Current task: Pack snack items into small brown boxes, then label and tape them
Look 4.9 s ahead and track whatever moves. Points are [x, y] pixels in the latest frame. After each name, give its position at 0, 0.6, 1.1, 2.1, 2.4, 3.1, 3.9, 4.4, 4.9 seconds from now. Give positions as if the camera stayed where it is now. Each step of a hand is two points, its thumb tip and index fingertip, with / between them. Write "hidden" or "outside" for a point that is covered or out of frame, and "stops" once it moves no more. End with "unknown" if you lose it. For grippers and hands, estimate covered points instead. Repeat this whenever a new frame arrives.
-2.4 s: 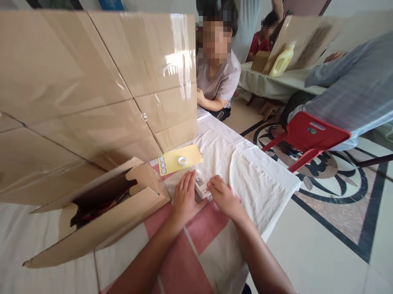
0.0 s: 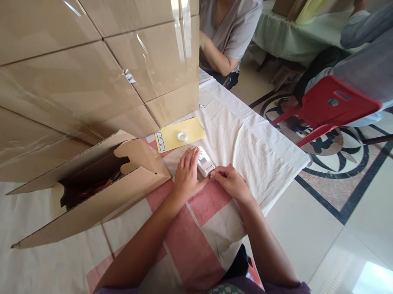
small brown cardboard box: [95, 188] [95, 188] [95, 188] [95, 188] [95, 188] [95, 188] [109, 187] [110, 187] [114, 189]
piece of clear tape: hidden hidden hidden hidden hidden [179, 212] [24, 171] [53, 167] [72, 169]
left hand: [209, 173]/[200, 149] [206, 174]/[208, 158] [206, 174]/[206, 156] [206, 172]/[202, 153] [205, 174]/[205, 158] [168, 214]/[171, 219] [60, 194]/[31, 177] [68, 192]/[59, 174] [91, 201]/[80, 177]
right hand: [210, 172]/[209, 179] [210, 172]/[211, 180] [210, 172]/[213, 181] [211, 174]/[215, 181] [213, 177]/[218, 184] [180, 210]/[174, 210] [126, 153]/[124, 124] [120, 168]/[121, 159] [126, 164]/[123, 154]

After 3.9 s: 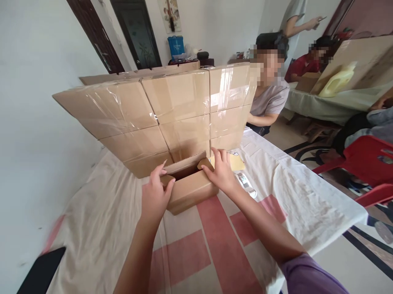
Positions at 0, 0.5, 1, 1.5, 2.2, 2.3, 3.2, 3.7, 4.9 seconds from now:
small brown cardboard box: [189, 184] [188, 184] [189, 186] [190, 185] [188, 188] [187, 188] [186, 188] [186, 187] [180, 189]
piece of clear tape: [165, 163] [173, 164] [181, 166] [186, 171] [192, 177] [192, 176] [193, 176] [192, 173] hidden
left hand: [172, 179]/[164, 166] [173, 179]/[173, 168] [184, 187]/[181, 172] [191, 191]/[190, 173] [193, 174]/[191, 178] [193, 173]/[190, 177] [193, 174]/[189, 175] [192, 172]/[186, 168] [181, 202]/[183, 184]
right hand: [204, 165]/[207, 149] [200, 173]/[198, 168] [202, 171]/[197, 166] [200, 174]/[194, 167] [200, 174]/[194, 166] [200, 173]/[194, 166] [201, 174]/[194, 166] [200, 174]/[193, 167] [239, 147]/[233, 145]

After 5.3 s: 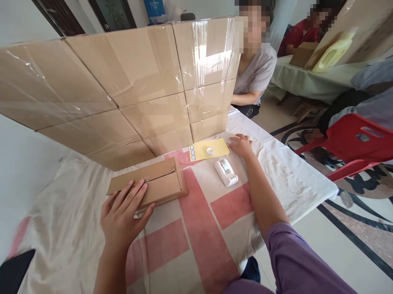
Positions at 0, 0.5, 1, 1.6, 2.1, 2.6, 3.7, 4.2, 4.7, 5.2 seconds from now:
small brown cardboard box: [150, 184] [145, 187] [135, 193] [126, 195] [119, 197] [123, 194] [136, 214] [147, 204] [276, 127] [247, 107]
small blue-edged label sticker: hidden hidden [191, 152] [123, 208] [114, 215] [131, 204] hidden hidden hidden [265, 117]
piece of clear tape: hidden hidden hidden [111, 187] [111, 187] [111, 187] [133, 198] [142, 193] hidden hidden
left hand: [151, 198]/[147, 183] [152, 196]/[147, 181] [127, 207]/[119, 190] [119, 211]/[106, 194] [120, 212]/[109, 195] [120, 213]/[108, 196] [175, 214]/[148, 213] [178, 212]/[157, 212] [273, 148]/[277, 130] [249, 123]/[247, 107]
right hand: [231, 144]/[229, 140] [231, 142]/[230, 143] [200, 146]/[202, 146] [164, 182]/[166, 176] [152, 190]/[157, 188] [153, 188]/[159, 184] [172, 213]/[174, 194] [179, 211]/[181, 191] [276, 149]/[287, 141] [255, 135]/[264, 127]

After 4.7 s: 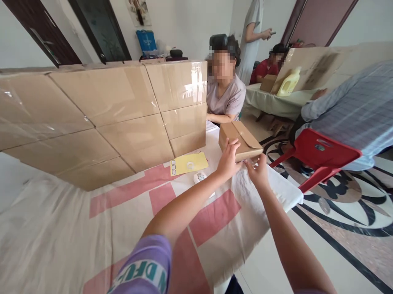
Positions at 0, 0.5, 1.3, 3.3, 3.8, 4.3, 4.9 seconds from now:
small brown cardboard box: [239, 140] [221, 123] [197, 129] [197, 129] hidden hidden hidden
small brown cardboard box: hidden hidden [7, 163] hidden hidden outside outside
yellow snack box: hidden hidden hidden [129, 199] [120, 203] [105, 219] [59, 262]
small blue-edged label sticker: hidden [231, 132] [171, 138] [171, 138] hidden hidden hidden
left hand: [242, 159]/[242, 143] [225, 137]/[222, 123] [17, 252]/outside unknown
right hand: [244, 159]/[253, 152] [230, 148]/[239, 141] [195, 154]/[196, 156] outside [148, 195]/[146, 180] [123, 215]/[114, 205] [108, 249]/[91, 229]

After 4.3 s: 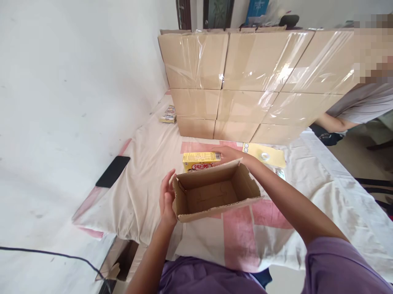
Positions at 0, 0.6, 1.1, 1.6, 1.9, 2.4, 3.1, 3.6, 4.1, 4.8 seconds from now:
small brown cardboard box: [215, 192] [216, 198] [214, 192] [217, 194] [217, 194] [230, 188] [230, 193] [228, 189] [224, 188] [209, 186]
yellow snack box: [201, 161] [221, 170] [219, 186] [218, 196] [219, 199] [232, 189] stops
white tape dispenser: [279, 173] [279, 173] [279, 173] [279, 173] [279, 173] [279, 173] [279, 173] [279, 173] [279, 173] [277, 181]
left hand: [166, 196]/[170, 175] [190, 217]/[187, 210] [193, 221]/[187, 213] [194, 223]/[189, 216] [194, 221]/[190, 213] [205, 221]/[208, 178] [203, 192]/[194, 168] [206, 198]/[215, 185] [206, 199]/[215, 183] [267, 271]/[283, 274]
right hand: [213, 165]/[206, 155] [250, 181]/[238, 163] unknown

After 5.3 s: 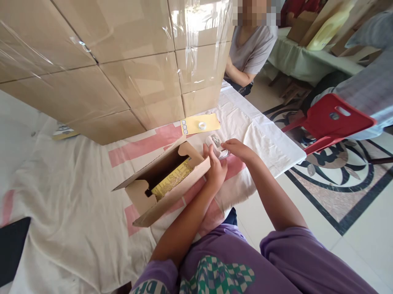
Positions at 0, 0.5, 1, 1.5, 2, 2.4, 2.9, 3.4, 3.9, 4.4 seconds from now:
white tape dispenser: [216, 146] [216, 146] [218, 141] [214, 140] [209, 140] stops
piece of clear tape: hidden hidden hidden hidden hidden hidden hidden hidden [219, 153] [219, 168]
left hand: [223, 159]/[212, 145] [222, 157]/[211, 140] [221, 154]/[209, 139] [218, 153]/[215, 142] [216, 152]/[215, 143] [215, 153]/[213, 143] [215, 152]/[208, 141] [215, 152]/[208, 142] [214, 151]/[207, 142] [220, 173]/[219, 164]
right hand: [219, 145]/[225, 150] [220, 142]/[225, 147] [225, 145]/[227, 149] [220, 140]/[223, 145] [217, 138]/[219, 142] [219, 142]/[220, 146] [221, 147]/[223, 151] [222, 149]/[223, 154] [221, 153]/[221, 158] [222, 172]/[219, 175]

